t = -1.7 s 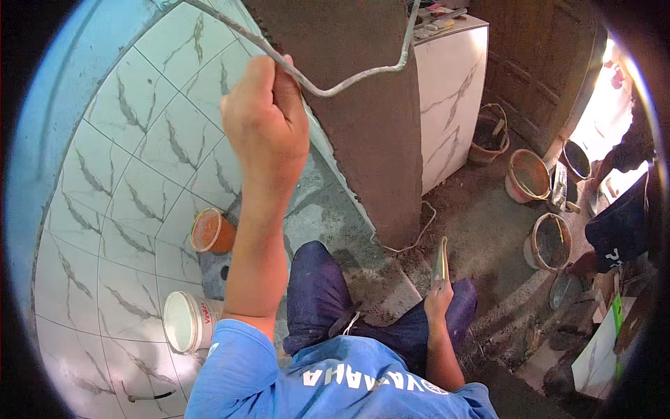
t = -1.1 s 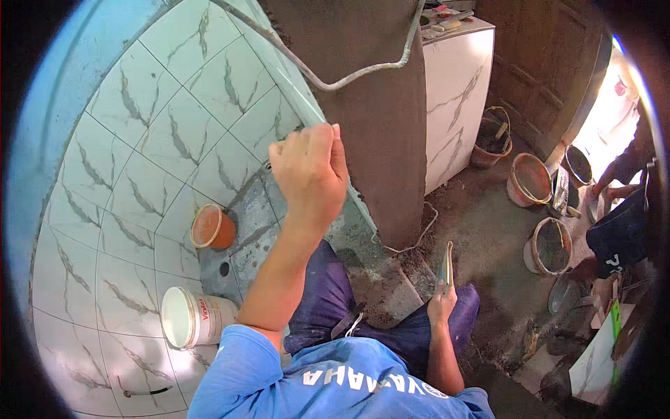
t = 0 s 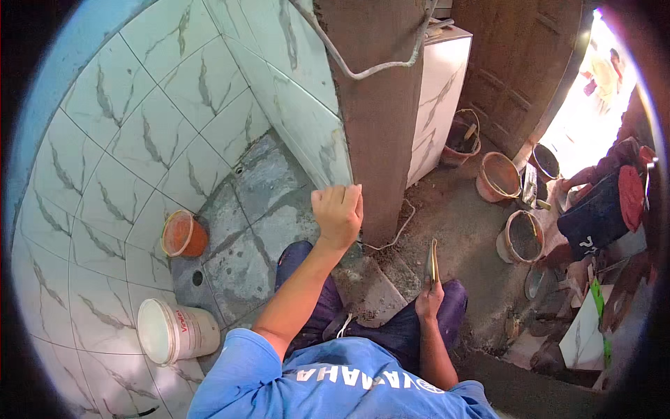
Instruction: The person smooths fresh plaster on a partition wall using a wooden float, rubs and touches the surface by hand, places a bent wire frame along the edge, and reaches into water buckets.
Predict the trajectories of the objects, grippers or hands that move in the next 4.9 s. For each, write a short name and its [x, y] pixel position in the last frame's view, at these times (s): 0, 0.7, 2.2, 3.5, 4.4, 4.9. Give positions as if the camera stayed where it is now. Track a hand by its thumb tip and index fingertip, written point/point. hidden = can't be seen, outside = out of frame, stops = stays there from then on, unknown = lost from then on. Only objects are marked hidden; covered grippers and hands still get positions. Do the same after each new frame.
folded brown paper pad: [433, 263] [465, 273] [462, 255] [460, 255] [428, 212] [379, 17]
bent metal wire clamp: [381, 67] [381, 67] [381, 67] [381, 67] [517, 57] hidden
left hand: [360, 187]/[354, 199] [412, 261]/[412, 253] [373, 138]/[345, 92] [381, 176]/[338, 77] outside unknown
right hand: [427, 278]/[430, 273] [469, 284]/[468, 277] [465, 267]/[467, 258] [461, 265]/[462, 257] [416, 229]/[431, 208] [359, 70]/[381, 18]

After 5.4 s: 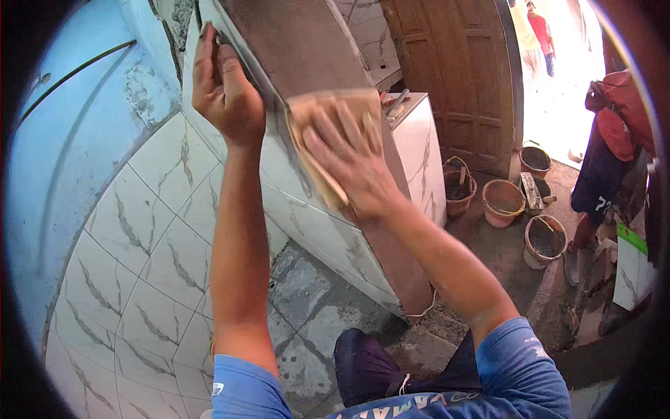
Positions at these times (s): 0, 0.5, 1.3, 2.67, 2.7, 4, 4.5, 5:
folded brown paper pad: [333, 141] [377, 206] [360, 147] [380, 212] [369, 178] [346, 109] [299, 47] [380, 224]
bent metal wire clamp: [198, 15] [190, 9] [187, 3] outside outside outside outside outside
left hand: [223, 50]/[209, 28] [226, 51]/[205, 34] [223, 53]/[198, 36] [227, 51]/[197, 32] [222, 53]/[194, 36] [206, 73]/[194, 44] [226, 59]/[205, 41] [257, 54]/[211, 30]
right hand: [332, 196]/[315, 152] [353, 220]/[330, 188] [343, 197]/[322, 154] [368, 236]/[355, 205] [359, 209]/[345, 176] [307, 122]/[289, 68] [284, 121]/[288, 51] [349, 228]/[367, 188]

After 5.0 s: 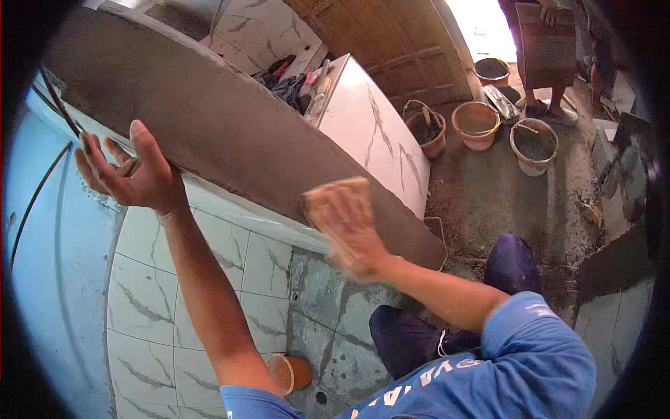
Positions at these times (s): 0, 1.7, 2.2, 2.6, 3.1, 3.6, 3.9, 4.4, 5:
folded brown paper pad: [337, 209] [324, 199] [405, 214] [406, 262] [342, 207] [371, 195] [379, 243] [241, 124] [322, 174]
bent metal wire clamp: [54, 92] hidden hidden hidden hidden [61, 140] outside hidden hidden
right hand: [311, 227]/[304, 182] [341, 239]/[323, 212] [400, 229]/[389, 207] [411, 285]/[398, 269] [359, 246]/[341, 224] [378, 232]/[370, 205] [386, 270]/[372, 254] [302, 168]/[272, 140] [324, 203]/[302, 178]

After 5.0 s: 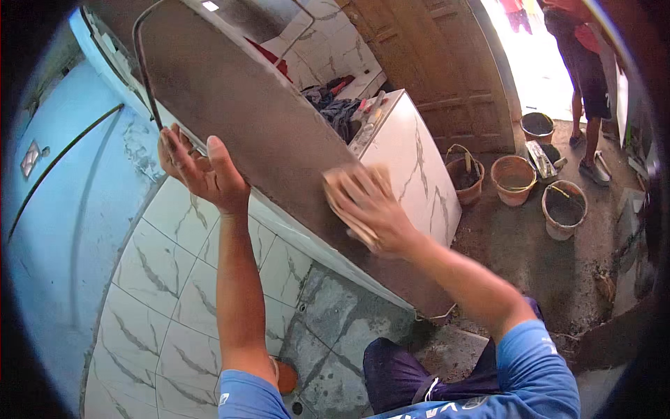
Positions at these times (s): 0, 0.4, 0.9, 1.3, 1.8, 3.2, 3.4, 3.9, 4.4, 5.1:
folded brown paper pad: [356, 201] [355, 202] [324, 193] [335, 233] [371, 217] [353, 172] [359, 217] [316, 194] [396, 269] [491, 286]
bent metal wire clamp: [147, 15] [157, 56] [181, 60] [257, 44] [249, 59] [327, 165] [332, 169] [338, 183] [321, 194] [308, 188]
left hand: [210, 144]/[163, 131] [201, 151]/[172, 128] [221, 153]/[180, 136] [215, 163]/[191, 143] [222, 159]/[197, 140] [271, 191]/[206, 176] [272, 196]/[214, 181] [275, 220]/[222, 185] [290, 211]/[228, 188] [291, 222]/[241, 194]
right hand: [352, 228]/[337, 201] [329, 218]/[312, 181] [326, 250]/[313, 211] [338, 258]/[325, 225] [347, 241]/[339, 203] [333, 223]/[330, 182] [333, 231]/[331, 193] [318, 240]/[305, 202] [377, 292]/[382, 268] [483, 295]/[487, 288]

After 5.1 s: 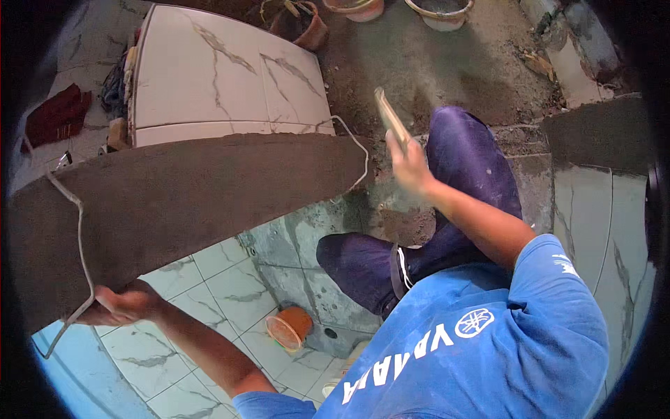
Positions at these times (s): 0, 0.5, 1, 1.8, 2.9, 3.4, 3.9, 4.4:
folded brown paper pad: [390, 118] [417, 119] [423, 120] [426, 124] [394, 158] [401, 151] [413, 152] [412, 153]
bent metal wire clamp: [361, 148] [361, 148] [361, 148] [317, 134] [355, 154] [363, 147] [353, 140] [349, 138]
left hand: [102, 283]/[67, 307] [327, 225]/[316, 189] [350, 220]/[340, 187] [341, 177]/[336, 163] [342, 182]/[332, 197] [350, 185]/[342, 190] [340, 197]/[338, 196] [334, 188]/[341, 191]
right hand: [388, 136]/[388, 122] [414, 124]/[409, 115] [423, 121]/[415, 115] [429, 125]/[423, 115] [393, 164]/[395, 164] [398, 159]/[401, 155] [410, 148]/[410, 140] [409, 148]/[413, 137]

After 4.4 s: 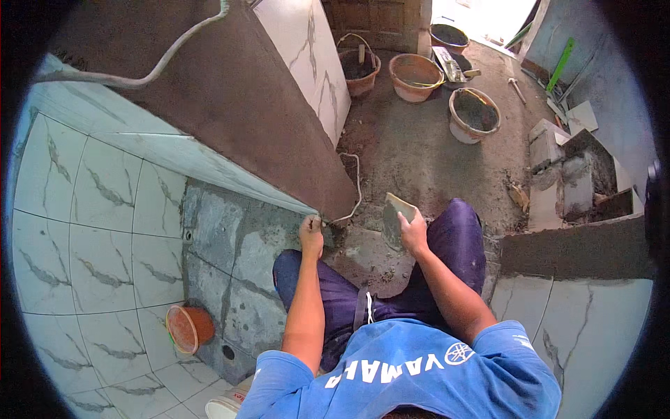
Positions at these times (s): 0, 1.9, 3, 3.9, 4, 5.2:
folded brown paper pad: [398, 218] [374, 177] [375, 176] [371, 170] [371, 169] [405, 160]
bent metal wire clamp: [358, 180] [358, 205] [365, 203] [381, 187] [382, 186] [378, 152]
left hand: [316, 216]/[320, 221] [307, 248]/[305, 240] [305, 245]/[304, 239] [328, 235]/[336, 242] [330, 233]/[338, 240] [379, 246]/[368, 242]
right hand: [399, 213]/[405, 206] [338, 168]/[335, 172] [341, 167]/[339, 168] [336, 166]/[336, 167] [336, 166]/[335, 167] [411, 134]/[410, 139]

